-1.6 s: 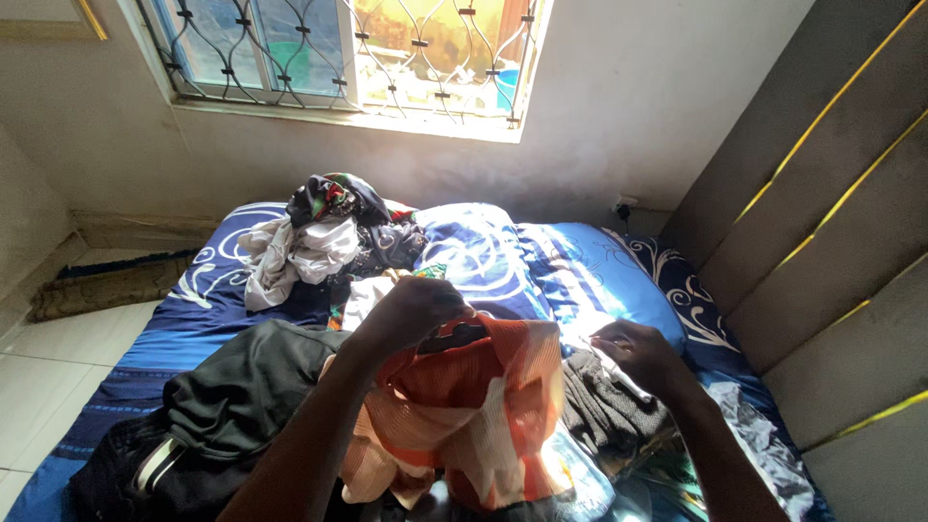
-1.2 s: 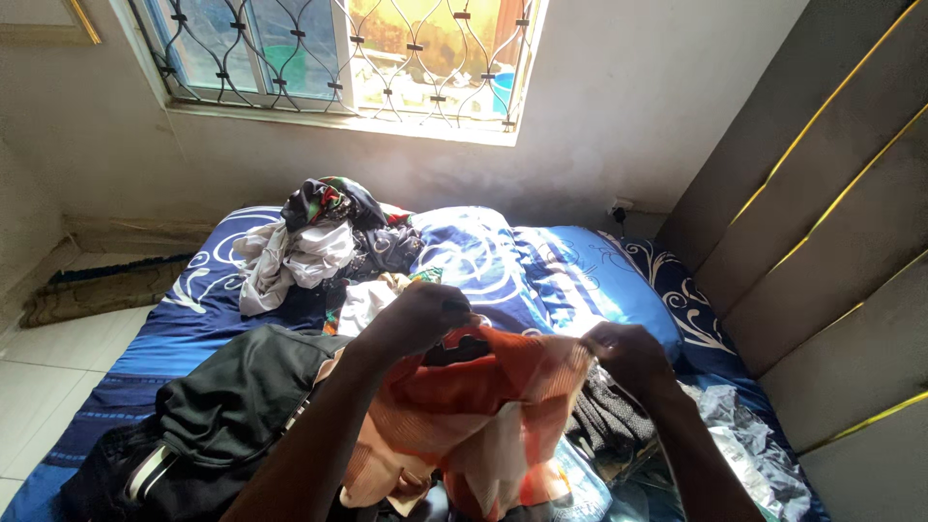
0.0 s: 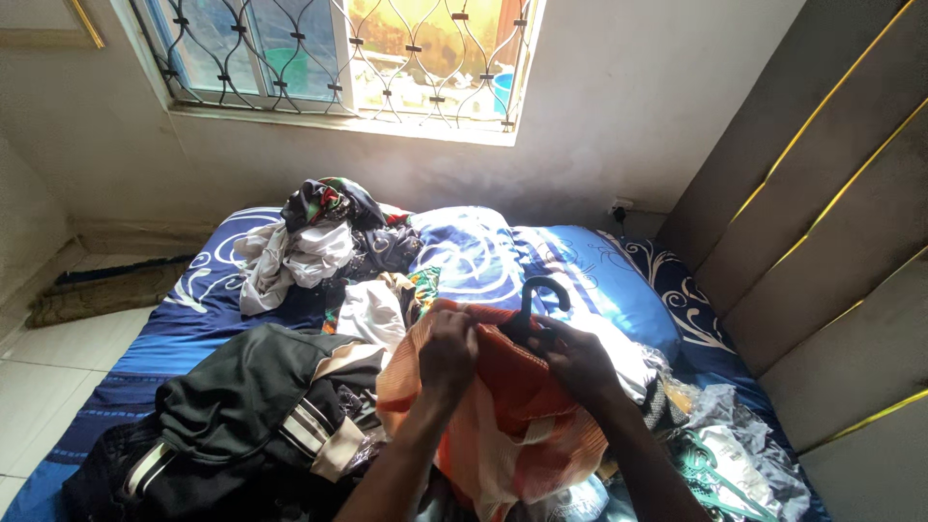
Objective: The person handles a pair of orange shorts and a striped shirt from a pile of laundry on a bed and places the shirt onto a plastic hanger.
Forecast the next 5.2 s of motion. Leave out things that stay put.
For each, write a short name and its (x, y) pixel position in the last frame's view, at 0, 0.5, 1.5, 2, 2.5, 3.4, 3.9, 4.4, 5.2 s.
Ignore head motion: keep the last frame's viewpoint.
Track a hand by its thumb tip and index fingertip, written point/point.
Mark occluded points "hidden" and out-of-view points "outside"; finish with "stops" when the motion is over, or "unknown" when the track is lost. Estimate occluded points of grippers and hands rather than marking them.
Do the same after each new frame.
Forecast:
orange and white striped shirt: (493, 409) (520, 405) (594, 383) (567, 386) (519, 352) (520, 391) (534, 396) (518, 411) (497, 402)
black plastic hanger: (525, 322) (552, 314) (646, 263) (609, 263) (550, 226) (567, 272) (571, 274) (548, 292) (543, 288)
left hand: (473, 325)/(470, 320) (497, 281)/(497, 276) (478, 249)/(477, 212) (520, 258)/(513, 261) (465, 221)/(464, 222) (485, 263)/(479, 271) (500, 295)/(501, 283) (470, 308)/(467, 296) (453, 315)/(450, 296)
right hand: (535, 345)/(533, 317) (557, 342)/(552, 316) (662, 291)/(660, 266) (672, 284)/(653, 268) (652, 355)/(648, 354) (612, 303)/(612, 298) (620, 311)/(625, 296) (604, 326)/(626, 321) (642, 331)/(628, 312)

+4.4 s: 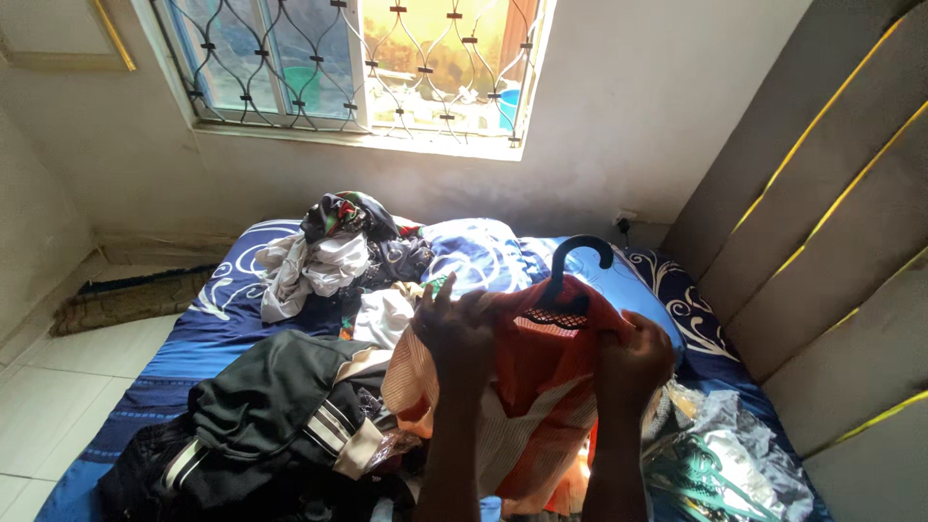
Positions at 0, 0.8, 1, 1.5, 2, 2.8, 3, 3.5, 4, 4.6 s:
orange and white striped shirt: (529, 399) (510, 390) (499, 402) (428, 420) (376, 429) (433, 429) (443, 429) (485, 416) (496, 394) (534, 383)
black plastic hanger: (555, 290) (551, 286) (541, 299) (462, 312) (403, 316) (466, 320) (477, 320) (507, 290) (511, 282) (571, 251)
left hand: (484, 305)/(481, 294) (469, 311)/(466, 294) (460, 322)/(456, 306) (384, 326)/(387, 312) (341, 339)/(335, 323) (385, 327)/(381, 321) (400, 327)/(394, 318) (459, 332)/(430, 305) (450, 269)/(471, 273) (398, 355)/(387, 348)
right hand: (607, 321)/(628, 316) (641, 324)/(629, 308) (633, 323)/(620, 304) (585, 335)/(567, 318) (515, 343)/(493, 306) (529, 351)/(534, 318) (532, 342)/(526, 333) (536, 320)/(543, 312) (536, 318)/(541, 308) (605, 282)/(609, 270)

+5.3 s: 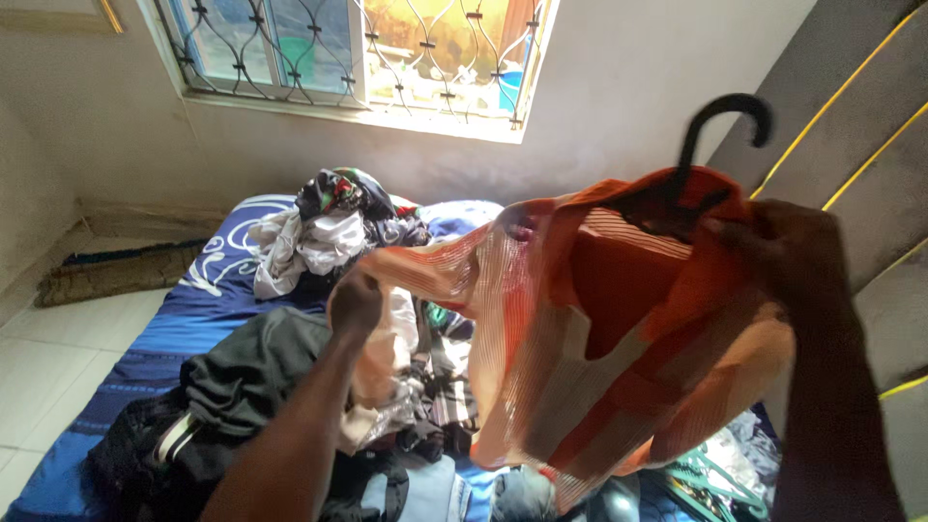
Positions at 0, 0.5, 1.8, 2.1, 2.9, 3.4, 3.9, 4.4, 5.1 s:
orange and white striped shirt: (602, 334) (555, 372) (511, 365) (532, 361) (531, 380) (569, 362) (579, 367) (573, 392) (567, 390)
black plastic hanger: (674, 191) (571, 246) (521, 235) (527, 238) (557, 267) (623, 240) (642, 246) (598, 268) (584, 277)
left hand: (372, 277)/(369, 278) (504, 241)/(506, 222) (485, 247)/(482, 233) (493, 252)/(489, 237) (523, 274)/(518, 265) (449, 292)/(454, 309) (439, 282)/(441, 271) (557, 299)/(543, 278) (547, 268)/(547, 259)
right hand: (710, 228)/(725, 216) (608, 270)/(613, 257) (655, 333)/(644, 322) (713, 288)/(708, 281) (570, 297)/(566, 281) (635, 262)/(639, 252) (650, 273)/(655, 267) (610, 289)/(621, 288) (599, 301)/(601, 287)

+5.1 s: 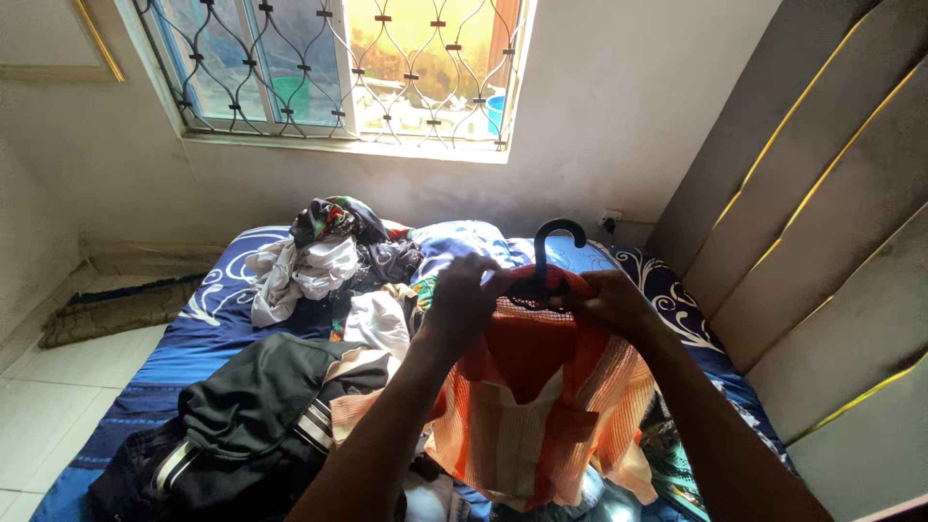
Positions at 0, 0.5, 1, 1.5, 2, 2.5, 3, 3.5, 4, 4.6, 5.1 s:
orange and white striped shirt: (529, 391) (529, 396) (522, 397) (516, 398) (519, 398) (522, 399) (522, 403) (517, 401) (512, 407) stops
black plastic hanger: (538, 283) (537, 282) (519, 278) (512, 279) (513, 286) (520, 291) (533, 308) (513, 292) (507, 292) (507, 294) (517, 296)
left hand: (500, 277)/(501, 268) (521, 305)/(526, 278) (508, 287)/(504, 290) (501, 288)/(497, 292) (503, 292)/(499, 297) (506, 302)/(503, 302) (514, 313)/(513, 315) (500, 301)/(498, 299) (493, 296)/(491, 297) (495, 298)/(493, 299) (503, 301)/(503, 300)
right hand: (554, 304)/(557, 291) (554, 307)/(558, 296) (558, 307)/(583, 267) (553, 314)/(578, 279) (573, 287)/(579, 285) (583, 290)/(574, 278) (592, 264)/(578, 267) (592, 289)/(599, 294) (593, 338)/(573, 331) (587, 323)/(599, 309) (528, 317)/(531, 277)

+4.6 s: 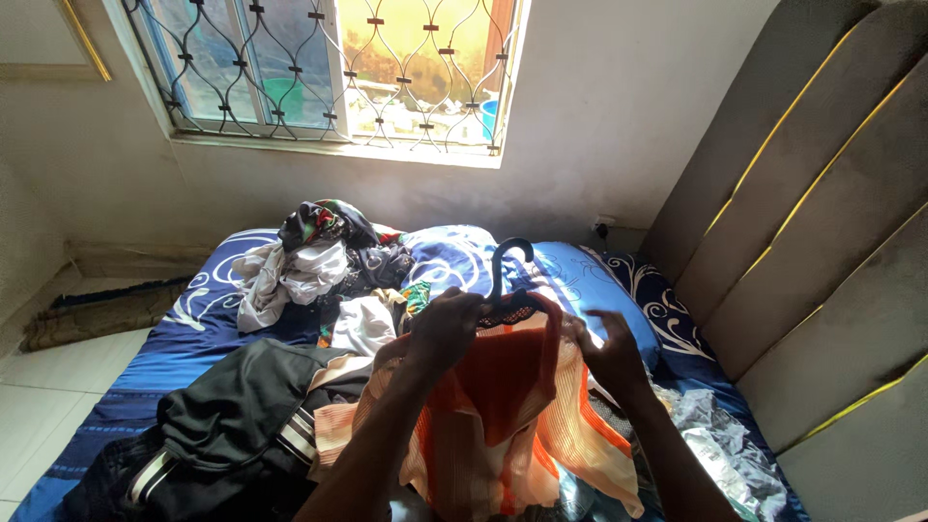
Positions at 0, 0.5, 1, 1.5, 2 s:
orange and white striped shirt: (500, 418) (502, 422) (507, 407) (506, 407) (508, 398)
black plastic hanger: (497, 300) (507, 302) (518, 287) (517, 287) (527, 277)
left hand: (485, 304)/(483, 306) (492, 307)/(493, 307) (473, 332)/(470, 297) (485, 300)/(481, 304) (418, 325)/(407, 297)
right hand: (578, 330)/(590, 316) (518, 323)/(522, 283) (531, 313)/(542, 273) (529, 319)/(535, 279) (540, 304)/(549, 264)

